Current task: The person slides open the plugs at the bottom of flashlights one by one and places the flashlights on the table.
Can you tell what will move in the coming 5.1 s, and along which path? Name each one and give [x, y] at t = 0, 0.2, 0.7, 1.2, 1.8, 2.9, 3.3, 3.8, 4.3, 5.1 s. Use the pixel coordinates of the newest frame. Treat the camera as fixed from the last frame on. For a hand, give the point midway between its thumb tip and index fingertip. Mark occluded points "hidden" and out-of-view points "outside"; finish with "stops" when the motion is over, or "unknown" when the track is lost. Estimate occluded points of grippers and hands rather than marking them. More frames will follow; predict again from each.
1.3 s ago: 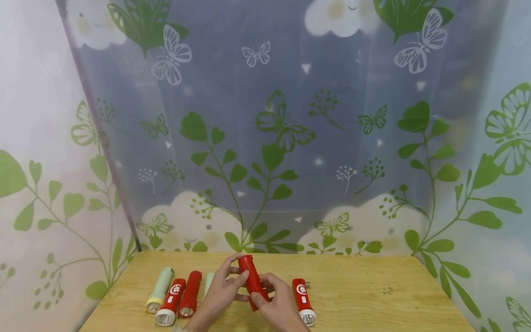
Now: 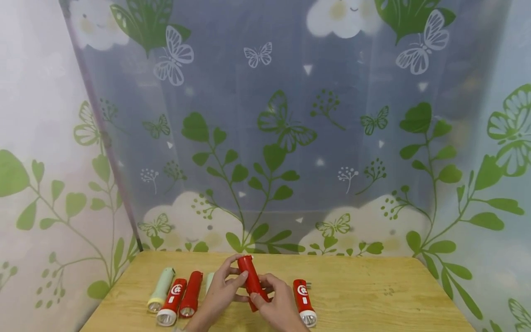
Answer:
left hand: [248, 257] [248, 257] [248, 257] [247, 258] [247, 259] [248, 259] [249, 260] [243, 264] [248, 276] [253, 279]

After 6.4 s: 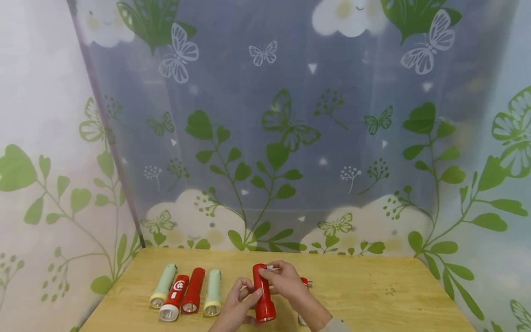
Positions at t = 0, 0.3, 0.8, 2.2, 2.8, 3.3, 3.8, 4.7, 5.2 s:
plain red flashlight: [263, 292] [263, 295] [267, 293] [271, 298] [272, 300] [274, 301] [276, 300] stops
left hand: [260, 282] [259, 283] [265, 287] [270, 293] [272, 295] [274, 294] [277, 293] stops
right hand: [264, 263] [262, 264] [267, 264] [272, 276] [273, 279] [273, 281] [274, 281] [275, 281] [276, 277]

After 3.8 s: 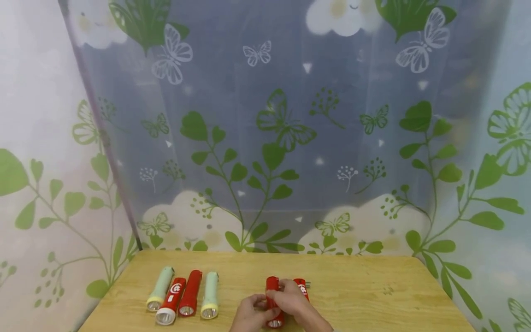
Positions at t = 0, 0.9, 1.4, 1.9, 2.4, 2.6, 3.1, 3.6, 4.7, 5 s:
pale green flashlight: [211, 294] [211, 294] [211, 294] [211, 294] [211, 294] [211, 294] [211, 294] [210, 294] [215, 292] [220, 288]
left hand: [275, 295] [279, 292] [277, 291] [266, 290] [234, 284] [218, 285] [198, 292] [192, 293] [195, 293] [197, 289]
right hand: [271, 282] [273, 283] [274, 278] [268, 262] [243, 265] [232, 271] [221, 287] [220, 289] [219, 293] [223, 291]

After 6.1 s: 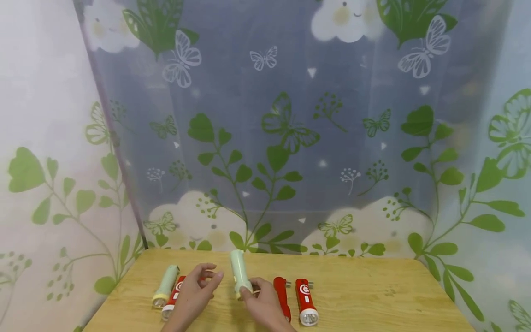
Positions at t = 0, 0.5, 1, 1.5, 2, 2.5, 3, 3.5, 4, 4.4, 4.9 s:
pale green flashlight: [241, 274] [249, 273] [251, 274] [254, 273] stops
left hand: [223, 263] [238, 254] [244, 249] [248, 247] stops
right hand: [242, 279] [252, 277] [256, 279] [257, 280] stops

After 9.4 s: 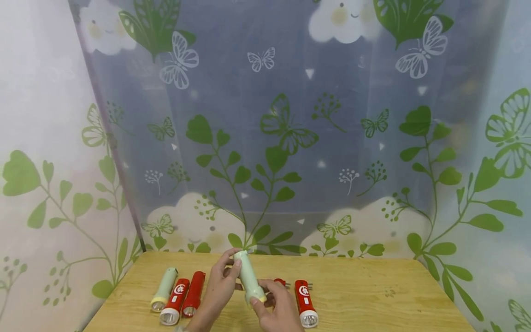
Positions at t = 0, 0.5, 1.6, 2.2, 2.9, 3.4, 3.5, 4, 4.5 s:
pale green flashlight: [249, 277] [247, 275] [243, 284] [246, 292] [249, 300] [250, 302] stops
left hand: [244, 249] [241, 247] [242, 263] [246, 271] [249, 278] [250, 280] [250, 280] [253, 280] [255, 280]
right hand: [252, 285] [249, 283] [245, 289] [247, 299] [250, 306] [250, 310] [250, 310] [253, 310] [254, 311]

